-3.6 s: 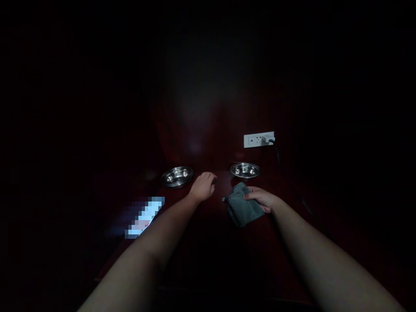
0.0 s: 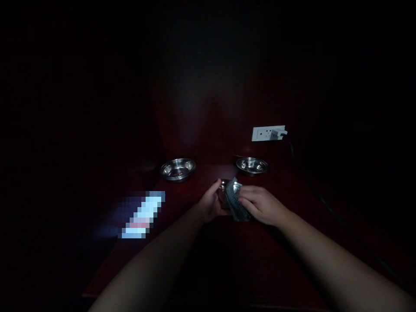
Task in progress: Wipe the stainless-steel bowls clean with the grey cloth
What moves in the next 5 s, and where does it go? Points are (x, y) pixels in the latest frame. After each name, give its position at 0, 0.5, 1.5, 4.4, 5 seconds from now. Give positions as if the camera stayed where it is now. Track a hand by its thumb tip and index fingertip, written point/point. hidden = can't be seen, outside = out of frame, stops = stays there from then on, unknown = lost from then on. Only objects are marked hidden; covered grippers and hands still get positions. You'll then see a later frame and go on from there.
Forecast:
grey cloth: (236, 202) (247, 187) (235, 199) (241, 202) (245, 192)
stainless-steel bowl: (232, 195) (238, 194) (245, 195) (246, 198) (243, 196)
left hand: (221, 182)/(235, 190) (227, 198)/(233, 191) (226, 183)/(233, 181) (236, 197)/(238, 190) (235, 194)/(235, 181)
right hand: (238, 200)/(241, 209) (253, 179)/(254, 190) (236, 208)/(229, 204) (252, 212)/(245, 212) (254, 188)/(248, 180)

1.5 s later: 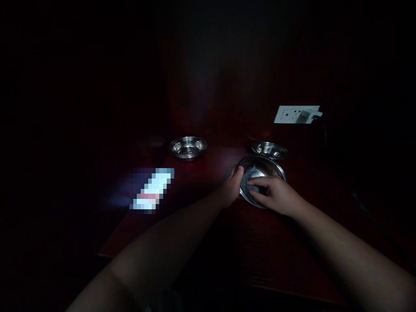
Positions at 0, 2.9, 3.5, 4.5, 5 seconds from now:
grey cloth: (250, 183) (254, 187) (260, 177) (250, 174) (252, 187)
left hand: (241, 166)/(248, 165) (251, 181)/(253, 174) (251, 178)/(251, 164) (246, 166)/(252, 163) (246, 169)/(251, 165)
right hand: (250, 192)/(242, 187) (266, 198)/(258, 197) (271, 173)/(265, 165) (250, 187)/(246, 185) (255, 193)/(252, 192)

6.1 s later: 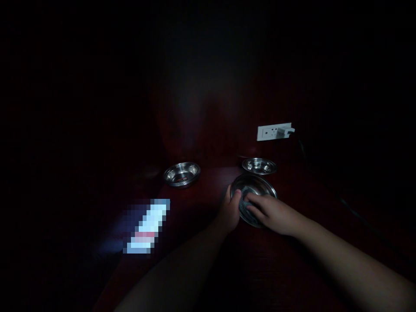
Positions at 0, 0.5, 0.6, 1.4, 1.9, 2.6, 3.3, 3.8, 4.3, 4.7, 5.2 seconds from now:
grey cloth: (248, 206) (247, 207) (249, 208) (251, 196) (252, 196) (247, 197) (265, 183) (282, 177) (253, 189) (259, 190) (267, 183)
stainless-steel bowl: (253, 199) (251, 197) (251, 196) (248, 194) (250, 197) (251, 195) (252, 195) (251, 196) (248, 193) (249, 194) (252, 191)
right hand: (248, 207)/(246, 209) (249, 207)/(247, 208) (250, 227)/(242, 204) (254, 215)/(248, 185) (260, 200)/(249, 184) (252, 198)/(243, 196) (275, 173)/(271, 172) (297, 167)/(290, 160) (264, 189)/(255, 186) (262, 185)/(265, 189) (272, 176)/(278, 177)

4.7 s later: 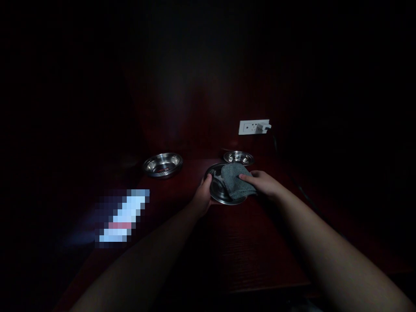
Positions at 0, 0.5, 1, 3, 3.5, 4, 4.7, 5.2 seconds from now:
grey cloth: (235, 180) (243, 173) (227, 185) (222, 199) (220, 192) (225, 188) (223, 189) (218, 192)
stainless-steel bowl: (227, 184) (229, 181) (228, 185) hidden (216, 180) stops
right hand: (238, 175)/(241, 179) (247, 167)/(252, 168) (239, 193)/(227, 191) (224, 198)/(218, 200) (212, 206)/(207, 191) (221, 201)/(212, 197) (220, 197)/(218, 198) (218, 202)/(212, 203)

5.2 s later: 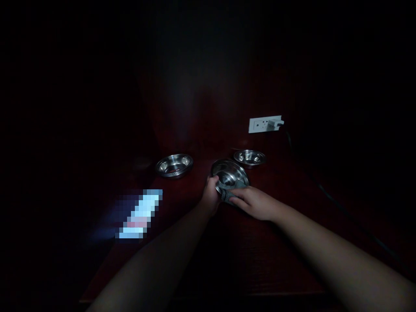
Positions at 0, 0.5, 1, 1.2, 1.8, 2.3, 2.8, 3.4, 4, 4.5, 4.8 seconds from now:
grey cloth: (230, 191) (239, 183) (242, 179) (235, 182) (238, 199) (236, 186) (237, 176) (238, 197) (237, 198) (238, 194) (237, 181)
stainless-steel bowl: (230, 180) (232, 180) (239, 186) (241, 186) (243, 188) (239, 186) (246, 188) (242, 187) (244, 189) (247, 193) (249, 195)
left hand: (217, 176)/(222, 173) (222, 180)/(224, 174) (229, 188)/(231, 175) (229, 186)/(232, 177) (224, 175)/(233, 176) (224, 175)/(230, 171) (225, 174)/(235, 173) (226, 174)/(230, 170) (225, 174)/(234, 176) unknown
right hand: (231, 201)/(225, 203) (238, 191)/(234, 187) (246, 171)/(234, 172) (238, 175)/(232, 180) (236, 201)/(238, 203) (241, 190)/(242, 190) (233, 187)/(228, 185) (235, 197)/(234, 199) (238, 202)/(232, 203) (240, 197)/(236, 196) (242, 187)/(240, 186)

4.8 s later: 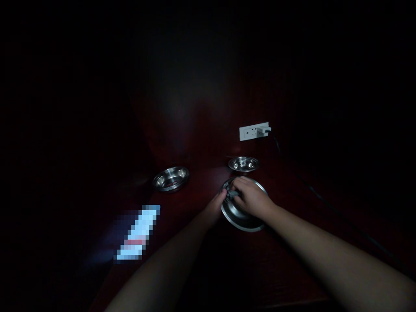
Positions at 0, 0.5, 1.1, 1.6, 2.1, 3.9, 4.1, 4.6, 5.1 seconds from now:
grey cloth: (231, 190) (255, 164) (234, 193) (237, 210) (231, 200) (231, 194) stops
stainless-steel bowl: (244, 204) (243, 203) (240, 199) (240, 199) (240, 198) hidden (235, 193) stops
left hand: (226, 188)/(235, 186) (225, 187)/(238, 186) (228, 200)/(230, 187) (228, 193)/(231, 185) (222, 186)/(238, 191) unknown
right hand: (236, 195)/(234, 195) (257, 176)/(249, 168) (240, 200)/(235, 198) (241, 221)/(234, 218) (230, 209)/(220, 202) (232, 205)/(219, 196) (232, 206)/(224, 188) (233, 202)/(231, 192) (238, 200)/(235, 196)

